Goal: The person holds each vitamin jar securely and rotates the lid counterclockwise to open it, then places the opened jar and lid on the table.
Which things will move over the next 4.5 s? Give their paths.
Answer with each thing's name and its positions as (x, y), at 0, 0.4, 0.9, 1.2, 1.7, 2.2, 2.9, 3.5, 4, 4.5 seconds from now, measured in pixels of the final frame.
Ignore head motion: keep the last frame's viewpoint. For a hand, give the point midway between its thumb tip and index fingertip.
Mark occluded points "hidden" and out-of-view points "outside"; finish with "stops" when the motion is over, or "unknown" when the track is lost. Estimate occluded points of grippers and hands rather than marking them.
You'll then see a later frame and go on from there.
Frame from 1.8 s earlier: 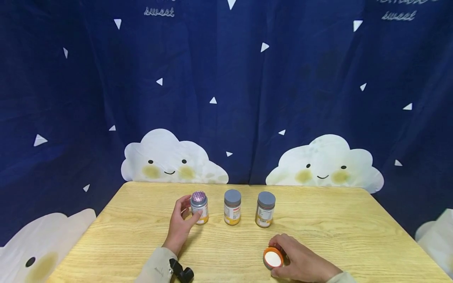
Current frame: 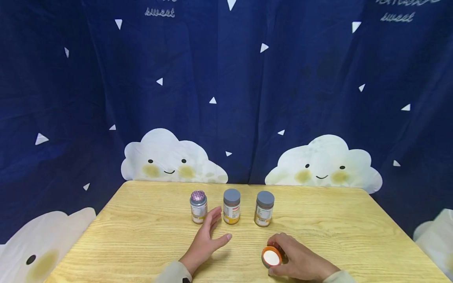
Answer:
vitamin jar with white and yellow label: (231, 211) (231, 211) (231, 210) (231, 210) (231, 210) (232, 212) (234, 215) (229, 224) (228, 235) (229, 238)
gray jar lid with orange inside: (232, 197) (232, 197) (231, 196) (232, 197) (231, 196) (233, 198) (241, 203) (238, 213) (238, 223) (240, 225)
left hand: (227, 219) (232, 207) (233, 204) (234, 204) (235, 206) (235, 208) (237, 213) (234, 224) (233, 233) (234, 235)

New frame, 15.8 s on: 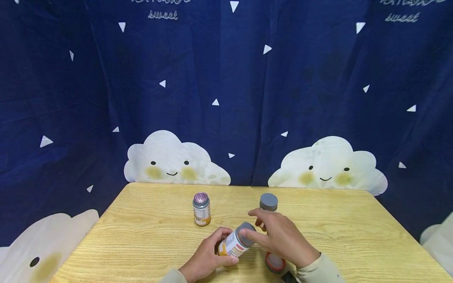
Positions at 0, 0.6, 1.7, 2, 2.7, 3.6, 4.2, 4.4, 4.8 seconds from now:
right hand: (246, 224) (247, 225) (245, 228) (245, 229) (244, 230) (247, 234) (244, 230) (243, 227) (247, 226)

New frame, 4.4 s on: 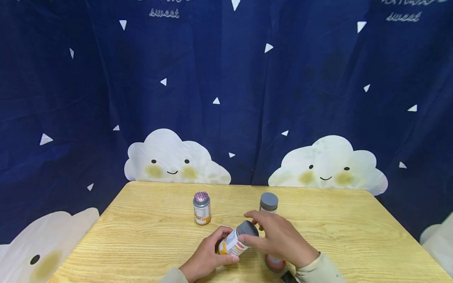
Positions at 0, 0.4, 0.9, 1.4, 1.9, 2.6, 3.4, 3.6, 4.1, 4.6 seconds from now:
right hand: (244, 226) (248, 225) (247, 226) (246, 228) (245, 229) (247, 232) (250, 236) (250, 236) (248, 225) (250, 230)

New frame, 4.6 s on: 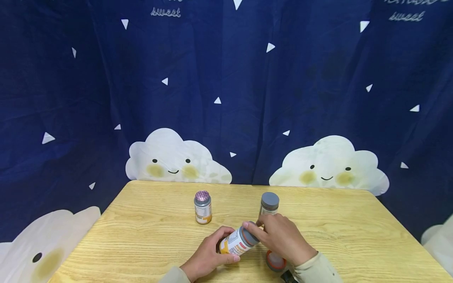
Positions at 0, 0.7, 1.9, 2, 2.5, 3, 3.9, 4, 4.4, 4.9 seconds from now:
vitamin jar with white and yellow label: (236, 243) (235, 243) (235, 243) (234, 243) (235, 242) (235, 242) (236, 239) (236, 239) (234, 237) (232, 226)
gray jar lid with orange inside: (251, 233) (250, 234) (250, 234) (250, 234) (251, 234) (252, 231) (259, 223) (259, 222) (251, 223) (250, 222)
left hand: (240, 242) (240, 243) (239, 242) (239, 242) (239, 242) (239, 242) (239, 241) (238, 241) (237, 238) (236, 227)
right hand: (251, 230) (252, 233) (246, 231) (246, 230) (250, 234) (252, 233) (259, 222) (258, 220) (250, 221) (250, 220)

